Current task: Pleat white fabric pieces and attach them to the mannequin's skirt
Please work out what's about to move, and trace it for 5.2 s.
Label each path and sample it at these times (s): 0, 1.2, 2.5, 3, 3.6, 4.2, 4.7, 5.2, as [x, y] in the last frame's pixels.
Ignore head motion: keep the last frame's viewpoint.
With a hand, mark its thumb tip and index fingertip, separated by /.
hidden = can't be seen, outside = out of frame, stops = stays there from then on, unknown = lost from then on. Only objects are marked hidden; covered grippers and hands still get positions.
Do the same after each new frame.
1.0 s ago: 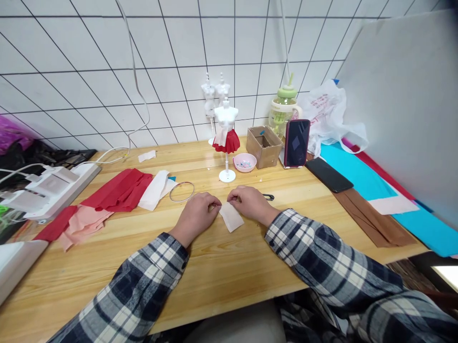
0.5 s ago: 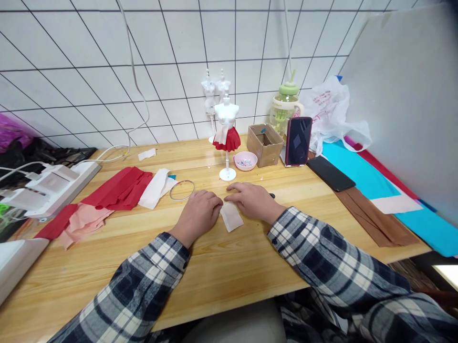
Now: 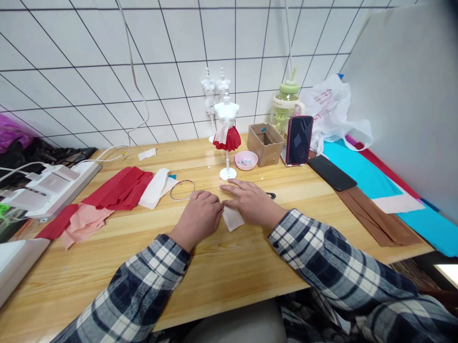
thin tape roll ring: [182, 190] [182, 190] [211, 195] [211, 199] [207, 198] [208, 198] stops
left hand: [222, 209]/[222, 211] [222, 205]/[223, 207] [220, 211]/[223, 213] [217, 215]/[222, 213] [218, 212]/[222, 212] [219, 212]/[220, 214] [219, 210]/[221, 213] [217, 209]/[216, 219]
right hand: [234, 207]/[223, 204] [236, 203]/[231, 203] [222, 206]/[219, 193] [224, 208]/[223, 204] [223, 207]/[220, 198] [224, 208]/[219, 203] [225, 203]/[220, 198] [225, 205]/[224, 206]

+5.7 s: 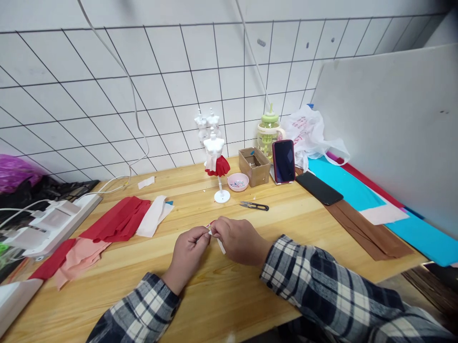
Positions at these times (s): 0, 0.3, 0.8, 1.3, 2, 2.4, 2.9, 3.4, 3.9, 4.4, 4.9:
small white fabric rectangle: [221, 245] [221, 243] [219, 215] stops
thin tape roll ring: [207, 231] [188, 217] [195, 214] stops
left hand: [209, 233]/[211, 245] [186, 220]/[189, 233] [204, 225]/[207, 224] [217, 234]/[219, 236] [214, 232]/[223, 226] [215, 232]/[218, 231] [211, 231]/[212, 233] [210, 231]/[214, 232] [212, 234]/[213, 236] [214, 233]/[215, 235] [214, 232]/[215, 233]
right hand: [217, 235]/[214, 234] [220, 233]/[216, 234] [220, 228]/[220, 231] [221, 227]/[219, 227] [221, 225]/[219, 225] [219, 230]/[218, 230] [216, 231]/[211, 231] [215, 233]/[212, 231] [218, 234]/[215, 234] [218, 232]/[216, 233] [221, 227]/[222, 226]

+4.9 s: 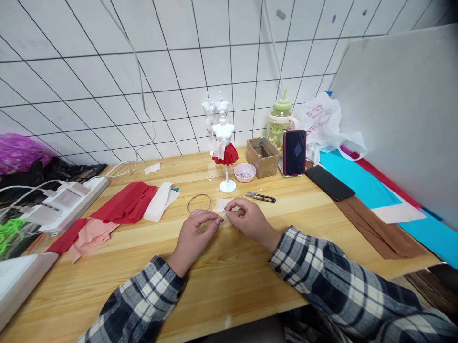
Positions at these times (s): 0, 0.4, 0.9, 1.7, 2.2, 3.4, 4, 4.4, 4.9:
small white fabric rectangle: [223, 205] [223, 205] [223, 205] [223, 205] [223, 205] [222, 228] [225, 223] [228, 224] [226, 227]
left hand: [219, 220]/[220, 221] [221, 221]/[224, 223] [223, 219]/[225, 224] [215, 211]/[218, 213] [218, 217]/[222, 219] [218, 214]/[218, 207] [220, 216]/[221, 212] [223, 218]/[225, 214] [220, 220]/[224, 217]
right hand: [226, 215]/[227, 214] [266, 168]/[267, 164] [268, 153]/[262, 147] [254, 174]/[249, 173] [220, 216]/[218, 209] [228, 233]/[226, 203] [232, 232]/[226, 204] [234, 211]/[227, 203] [233, 214]/[226, 214]

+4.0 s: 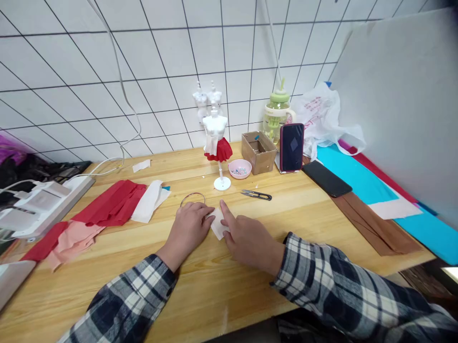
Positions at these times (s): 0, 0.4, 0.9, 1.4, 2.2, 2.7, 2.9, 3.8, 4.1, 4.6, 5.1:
left hand: [214, 216]/[215, 211] [217, 218]/[219, 213] [214, 220]/[218, 217] [215, 220]/[219, 217] [214, 220]/[218, 217] [215, 220]/[217, 220] [215, 220]/[217, 220] [215, 220]/[217, 220] [215, 218]/[214, 208] [212, 212]/[215, 215] [217, 214]/[217, 214]
right hand: [226, 233]/[220, 203] [229, 210]/[221, 202] [227, 214]/[221, 214] [226, 213]/[220, 214] [228, 215]/[222, 215] [230, 214]/[221, 212] [230, 214]/[221, 212] [230, 213]/[221, 206] [228, 214]/[222, 213] [227, 216]/[219, 216] [228, 215]/[218, 214]

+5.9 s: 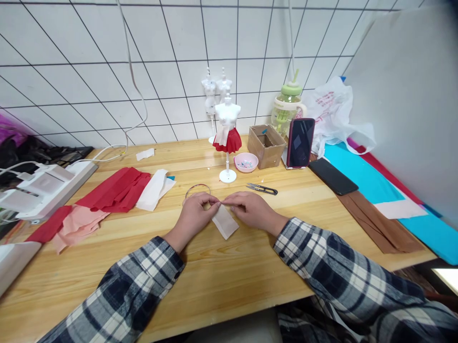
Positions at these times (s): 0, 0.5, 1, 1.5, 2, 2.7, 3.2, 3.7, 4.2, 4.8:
small white fabric rectangle: [225, 222] [227, 223] [227, 227] [227, 225] [228, 225] [230, 212] [224, 204] [226, 203] stops
left hand: [219, 203]/[219, 205] [222, 205]/[222, 206] [225, 207]/[226, 203] [228, 209]/[225, 217] [228, 210]/[226, 216] [221, 204]/[222, 200] [225, 216]/[224, 210] [224, 214]/[222, 217] [224, 214]/[223, 216] [228, 214]/[224, 214]
right hand: [233, 207]/[219, 204] [230, 201]/[225, 201] [228, 208]/[226, 208] [228, 207]/[227, 206] [226, 209]/[227, 209] [236, 197]/[233, 197] [232, 209]/[230, 209] [234, 214]/[230, 206] [235, 212]/[234, 212] [235, 209]/[235, 209]

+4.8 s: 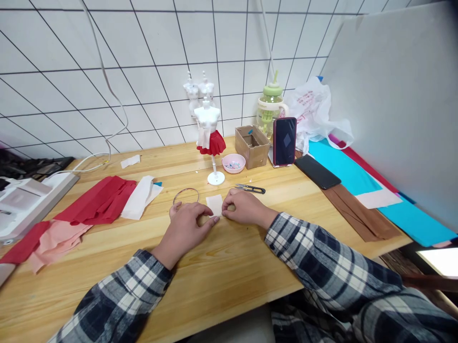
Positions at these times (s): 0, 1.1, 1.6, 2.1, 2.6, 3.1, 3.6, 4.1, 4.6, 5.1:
small white fabric rectangle: [215, 205] [215, 205] [216, 205] [216, 205] [215, 205] [224, 228] [223, 221] [221, 216] [221, 220] [220, 216]
left hand: [216, 218]/[213, 217] [212, 214]/[209, 215] [212, 215]/[209, 211] [214, 217]/[215, 215] [212, 215]/[213, 218] [201, 197]/[206, 203] [217, 211]/[215, 211] [215, 211]/[214, 212] [211, 210]/[213, 214] [210, 215]/[212, 221]
right hand: [224, 212]/[224, 212] [224, 211]/[226, 212] [227, 208]/[224, 205] [223, 213]/[221, 215] [222, 214]/[222, 214] [230, 215]/[228, 216] [227, 206]/[226, 208] [226, 207]/[223, 208] [226, 208]/[225, 211] [234, 210]/[227, 214]

